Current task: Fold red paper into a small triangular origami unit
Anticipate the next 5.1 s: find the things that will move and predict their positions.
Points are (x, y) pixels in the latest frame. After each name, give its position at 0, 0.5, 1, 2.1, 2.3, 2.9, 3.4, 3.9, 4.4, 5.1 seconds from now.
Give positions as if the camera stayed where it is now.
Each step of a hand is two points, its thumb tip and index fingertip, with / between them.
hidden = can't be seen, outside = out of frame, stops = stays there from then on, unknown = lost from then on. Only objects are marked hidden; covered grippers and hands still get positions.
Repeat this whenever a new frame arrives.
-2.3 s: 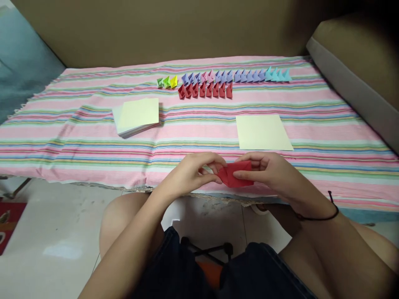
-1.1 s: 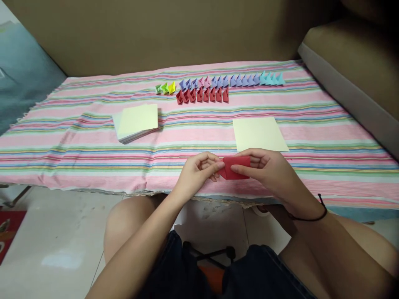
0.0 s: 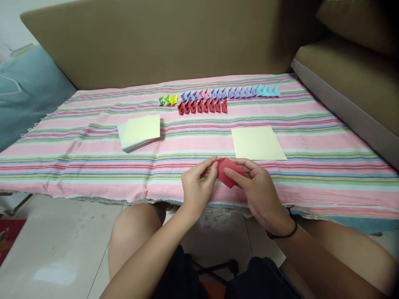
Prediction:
red origami paper: (229, 172) (229, 175) (234, 173) (238, 184) (239, 180) (241, 176) (235, 172) stops
left hand: (217, 165)/(220, 158) (218, 169)/(224, 161) (226, 169)/(230, 163) (228, 193)/(231, 198) (228, 191)/(230, 190) (230, 185)/(220, 173) (228, 176)/(217, 169) (226, 173)/(223, 170) (226, 174)/(223, 170) (225, 171)/(225, 168)
right hand: (225, 169)/(228, 163) (225, 170)/(226, 166) (229, 169)/(230, 166) (234, 183)/(232, 180) (237, 178)/(234, 174) (237, 174)/(236, 171) (233, 170)/(232, 168) stops

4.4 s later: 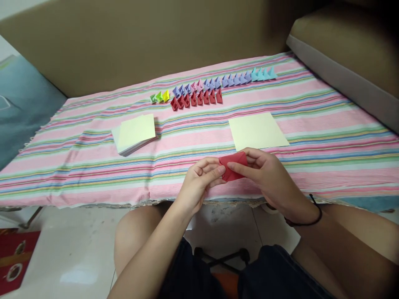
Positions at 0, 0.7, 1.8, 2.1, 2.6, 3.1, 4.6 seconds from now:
red origami paper: (233, 166) (234, 164) (230, 169) (232, 167) (230, 169) (230, 168) (227, 172)
left hand: (225, 168)/(222, 164) (224, 165)/(225, 162) (222, 165)/(220, 167) (226, 173)/(224, 167) (225, 177)/(224, 170) (227, 177)/(223, 171) (223, 174)/(222, 173)

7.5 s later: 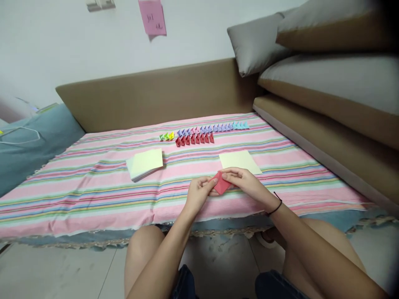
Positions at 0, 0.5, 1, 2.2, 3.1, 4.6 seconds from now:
red origami paper: (221, 184) (216, 166) (219, 193) stops
left hand: (221, 179)/(220, 184) (216, 159)/(212, 162) (221, 200)/(220, 193) (220, 198)/(222, 196) (217, 196)/(217, 197) (217, 198)/(216, 195)
right hand: (221, 177)/(219, 177) (221, 172)/(213, 160) (226, 194)/(219, 192) (230, 195)/(226, 197) (230, 194)/(232, 196) (227, 193)/(232, 198)

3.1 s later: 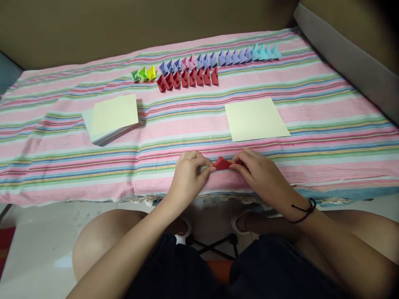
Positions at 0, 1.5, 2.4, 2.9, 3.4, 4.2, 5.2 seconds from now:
red origami paper: (222, 164) (220, 164) (217, 158) (223, 152) (221, 149) (215, 156) (219, 147)
left hand: (214, 167)/(214, 169) (213, 169)/(212, 166) (223, 166)/(219, 155) (226, 152)/(217, 140) (228, 147)/(222, 137) (216, 134)/(214, 150) (225, 140)/(225, 158)
right hand: (231, 165)/(235, 168) (228, 163)/(235, 170) (222, 156)/(225, 159) (227, 147)/(227, 148) (228, 148)/(227, 145) (221, 153)/(224, 150) (227, 142)/(226, 144)

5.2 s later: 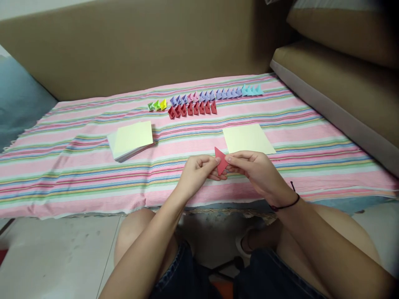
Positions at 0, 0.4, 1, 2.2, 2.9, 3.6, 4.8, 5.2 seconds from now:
red origami paper: (221, 161) (222, 160) (224, 158) (215, 170) (218, 151) (208, 130) (210, 132) (211, 132)
left hand: (225, 156)/(226, 170) (232, 164)/(227, 169) (232, 176)/(229, 165) (223, 163)/(223, 173) (216, 153)/(214, 154) (210, 121)/(214, 131) (213, 133)/(208, 124) (209, 130)/(210, 124)
right hand: (226, 158)/(226, 160) (227, 157)/(227, 157) (230, 154)/(229, 156) (220, 164)/(217, 166) (222, 155)/(219, 149) (215, 124)/(213, 124) (213, 131)/(208, 125) (214, 132)/(209, 123)

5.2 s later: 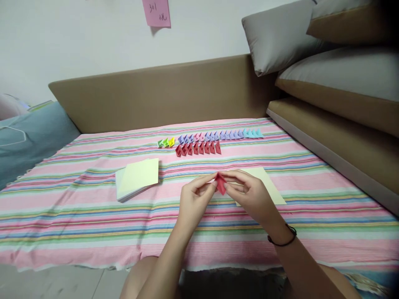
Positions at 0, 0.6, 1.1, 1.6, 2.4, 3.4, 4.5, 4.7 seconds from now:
red origami paper: (220, 184) (221, 178) (211, 181) (214, 185) (218, 187) (226, 182) (220, 184) (221, 186)
left hand: (218, 182)/(220, 173) (218, 182)/(220, 177) (214, 182)/(208, 174) (215, 182)/(212, 180) (216, 182)/(216, 180) (217, 184)/(219, 181) (219, 185)/(219, 176) (218, 187)/(223, 180)
right hand: (224, 184)/(219, 173) (230, 182)/(225, 179) (219, 183)/(219, 177) (216, 189)/(218, 184) (215, 192)/(218, 187) (234, 184)/(228, 170) (232, 185)/(227, 175) (232, 186)/(225, 178)

